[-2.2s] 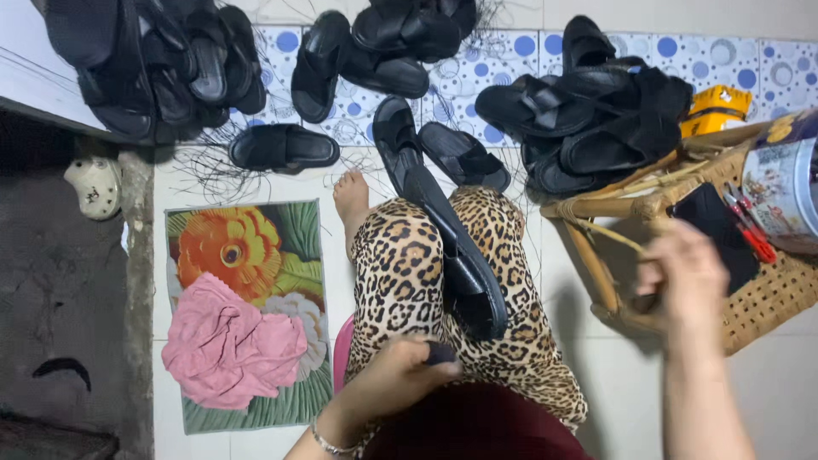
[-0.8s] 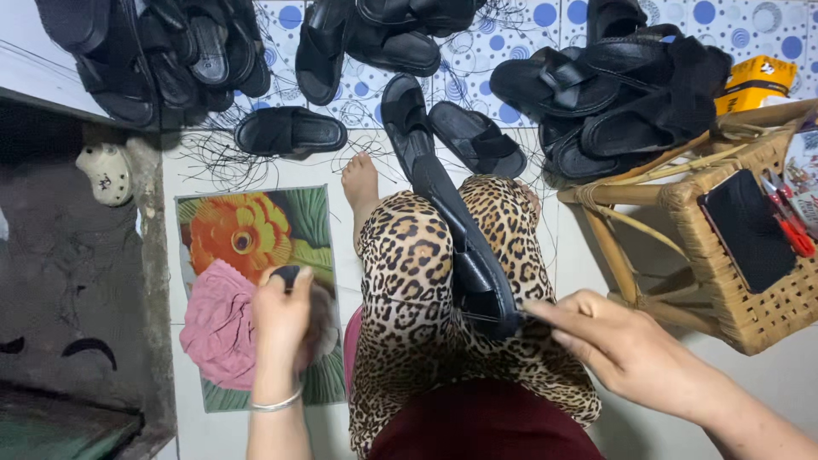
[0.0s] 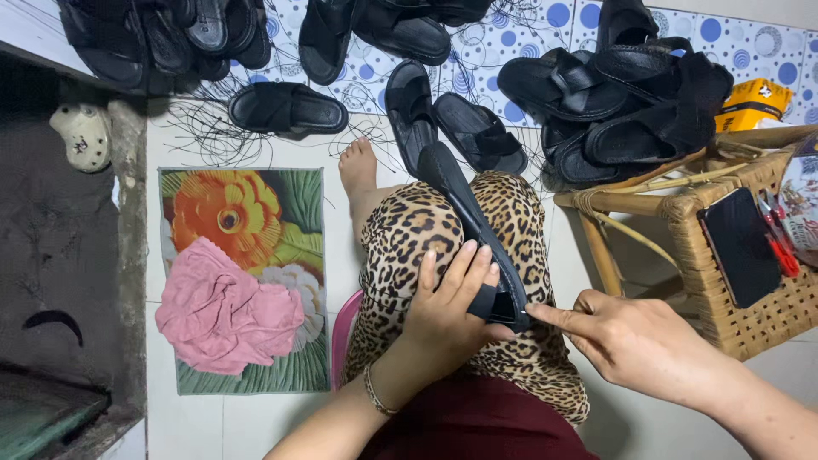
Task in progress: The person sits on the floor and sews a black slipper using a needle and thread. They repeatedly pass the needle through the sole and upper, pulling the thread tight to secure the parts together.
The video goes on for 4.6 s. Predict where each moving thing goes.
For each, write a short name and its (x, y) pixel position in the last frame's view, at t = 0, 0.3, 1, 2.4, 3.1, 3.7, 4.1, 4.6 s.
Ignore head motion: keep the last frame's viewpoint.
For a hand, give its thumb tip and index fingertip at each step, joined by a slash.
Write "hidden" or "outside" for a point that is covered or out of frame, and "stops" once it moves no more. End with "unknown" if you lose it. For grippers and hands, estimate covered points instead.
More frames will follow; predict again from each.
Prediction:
sewing needle awl: (537, 316) (538, 314) (538, 316) (513, 324) (520, 327) (577, 328) (577, 352) (577, 316)
left hand: (514, 340)/(496, 271) (515, 340)/(496, 269) (517, 337)/(498, 269) (498, 346)/(487, 360) (495, 344)/(498, 338) (482, 320)/(489, 281) (478, 312)/(476, 285) (508, 293)/(500, 271)
right hand: (572, 336)/(530, 308) (573, 333)/(530, 309) (577, 337)/(533, 309) (525, 335)/(523, 322) (544, 350)/(524, 326) (591, 342)/(552, 307) (578, 351)/(563, 349) (549, 312)/(554, 334)

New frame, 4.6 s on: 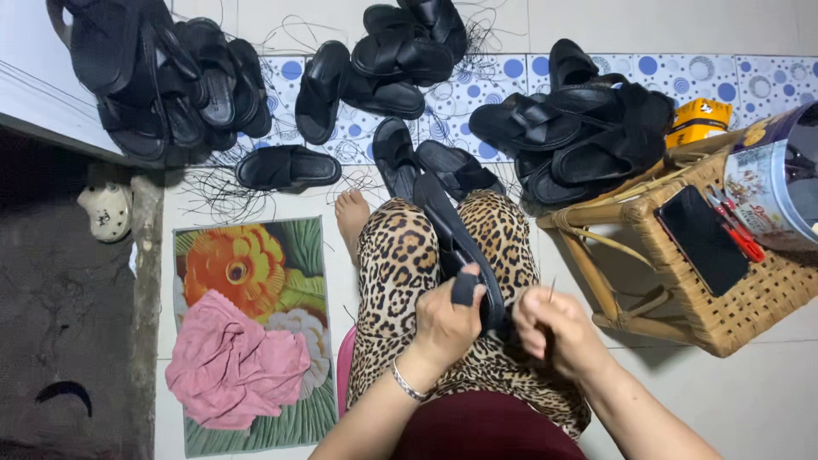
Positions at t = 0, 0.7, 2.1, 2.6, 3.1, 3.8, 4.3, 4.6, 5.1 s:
black cross-strap slipper: (460, 253) (456, 251) (450, 251) (452, 252) (451, 250) (448, 243) (446, 244) (454, 248) (458, 253)
sewing needle awl: (550, 304) (499, 341) (525, 292) (501, 307) (500, 312) (497, 303) (489, 306) (498, 306) (509, 310)
left hand: (484, 289)/(474, 270) (464, 312)/(468, 296) (461, 298)/(461, 272) (309, 301)/(296, 313) (482, 328)/(459, 275) (482, 324)/(466, 272) (486, 330)/(462, 266) (483, 343)/(483, 327) (472, 314)/(463, 336)
right hand: (524, 303)/(533, 324) (483, 335)/(479, 332) (520, 279)/(516, 314) (533, 331)/(499, 299) (535, 326)/(495, 308) (511, 311)/(496, 304) (499, 310)/(491, 301) (511, 313)/(500, 298) (532, 324)/(507, 308)

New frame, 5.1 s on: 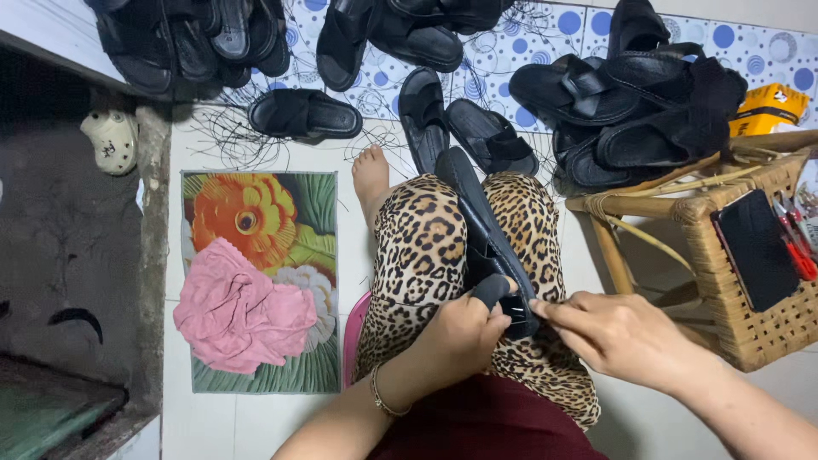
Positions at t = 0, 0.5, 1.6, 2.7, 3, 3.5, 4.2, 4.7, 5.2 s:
black cross-strap slipper: (489, 243) (483, 237) (476, 221) (482, 209) (487, 236) (483, 238) (489, 244) stops
sewing needle awl: (537, 310) (613, 299) (586, 268) (592, 315) (582, 334) (545, 339) (518, 353) (547, 345) (565, 321)
left hand: (498, 312)/(485, 333) (467, 286)/(467, 260) (548, 266)/(544, 262) (526, 284)/(516, 267) (509, 300)/(487, 294) (491, 322)/(466, 329) (483, 347)/(479, 360) (492, 336)/(480, 318) (489, 330)/(499, 324)
right hand: (560, 329)/(535, 308) (635, 317)/(597, 281) (592, 256)/(580, 256) (598, 296)/(589, 310) (562, 338)/(566, 352) (531, 341)/(509, 329) (501, 341)/(497, 326) (520, 333)/(513, 327) (551, 310)/(545, 308)

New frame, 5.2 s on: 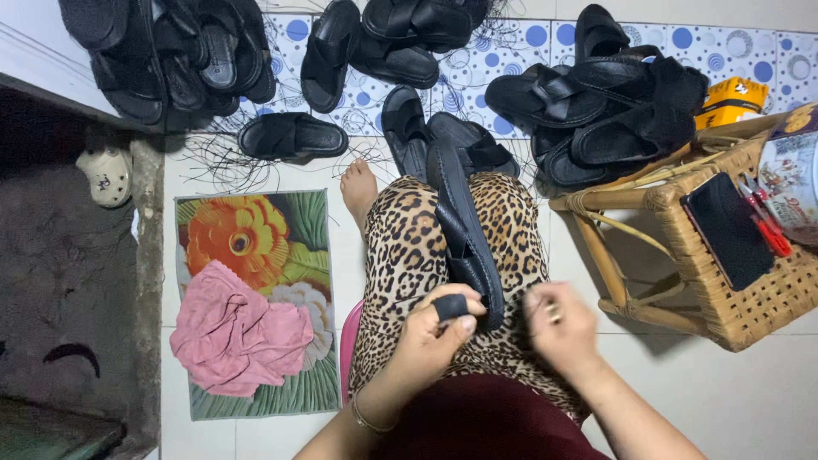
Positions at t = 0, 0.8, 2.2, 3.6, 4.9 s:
sewing needle awl: (551, 310) (543, 336) (508, 301) (516, 304) (555, 287)
left hand: (473, 318)/(483, 312) (409, 255)/(415, 233) (335, 276)/(317, 291) (487, 336)/(476, 340) (510, 316)/(491, 305)
right hand: (536, 301)/(531, 299) (521, 337)/(521, 343) (539, 325)/(510, 294) (542, 325)/(517, 302) (564, 294)/(542, 274)

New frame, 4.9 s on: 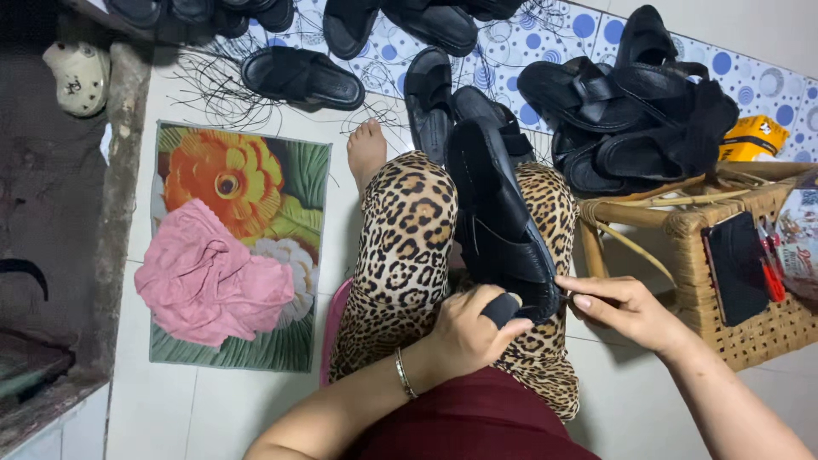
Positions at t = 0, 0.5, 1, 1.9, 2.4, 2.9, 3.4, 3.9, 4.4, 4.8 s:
sewing needle awl: (569, 295) (568, 295) (570, 290) (548, 294) (543, 293) (540, 289) (574, 285) (529, 303) stops
left hand: (530, 321)/(512, 307) (541, 325)/(523, 265) (537, 324)/(511, 248) (535, 322)/(511, 249) (529, 326)/(506, 247) (538, 321)/(516, 245) (500, 321)/(470, 329) (527, 346)/(481, 339) (496, 330)/(497, 332) (509, 322)/(512, 307)
right hand: (577, 304)/(557, 280) (584, 313)/(553, 286) (591, 316)/(567, 286) (577, 321)/(546, 287) (558, 304)/(542, 292) (547, 295)/(541, 274) (571, 291)/(569, 267) (542, 317)/(543, 292) (537, 318)/(532, 287) (536, 320)/(533, 291)

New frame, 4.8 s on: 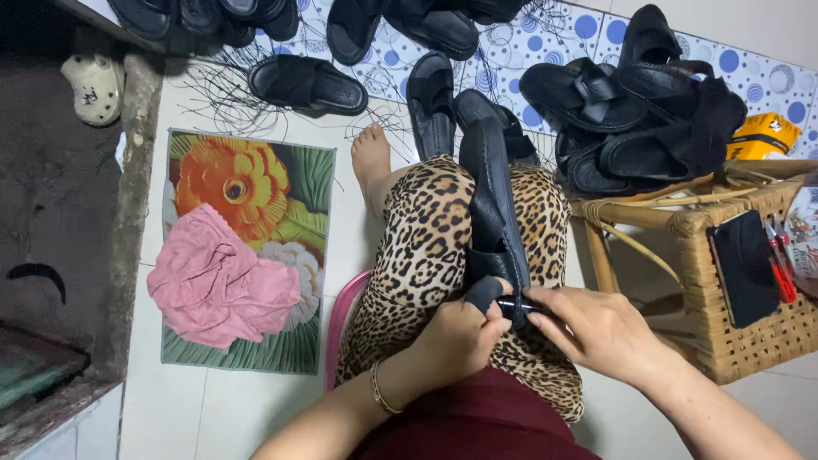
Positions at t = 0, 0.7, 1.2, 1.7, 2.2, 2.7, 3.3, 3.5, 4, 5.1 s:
black cross-strap slipper: (495, 222) (495, 220) (490, 212) (490, 212) (495, 207) (497, 224) (490, 221) (494, 224) (491, 221) (478, 227)
sewing needle awl: (521, 305) (575, 315) (604, 246) (606, 239) (759, 322) (668, 317) (566, 311) (564, 304) (580, 292) (553, 333)
left hand: (506, 323)/(509, 308) (523, 334)/(507, 257) (558, 314)/(567, 245) (562, 311)/(569, 243) (550, 319)/(555, 245) (500, 332)/(490, 296) (501, 322)/(488, 313) (488, 314)/(480, 315) (467, 321)/(466, 328) (501, 334)/(460, 332)
right hand: (534, 321)/(531, 292) (579, 306)/(562, 266) (601, 245)/(586, 256) (607, 237)/(590, 248) (783, 298)/(766, 321) outside (551, 314)/(545, 327) (555, 300)/(546, 306) (555, 298)/(560, 315) (545, 343)/(536, 299)

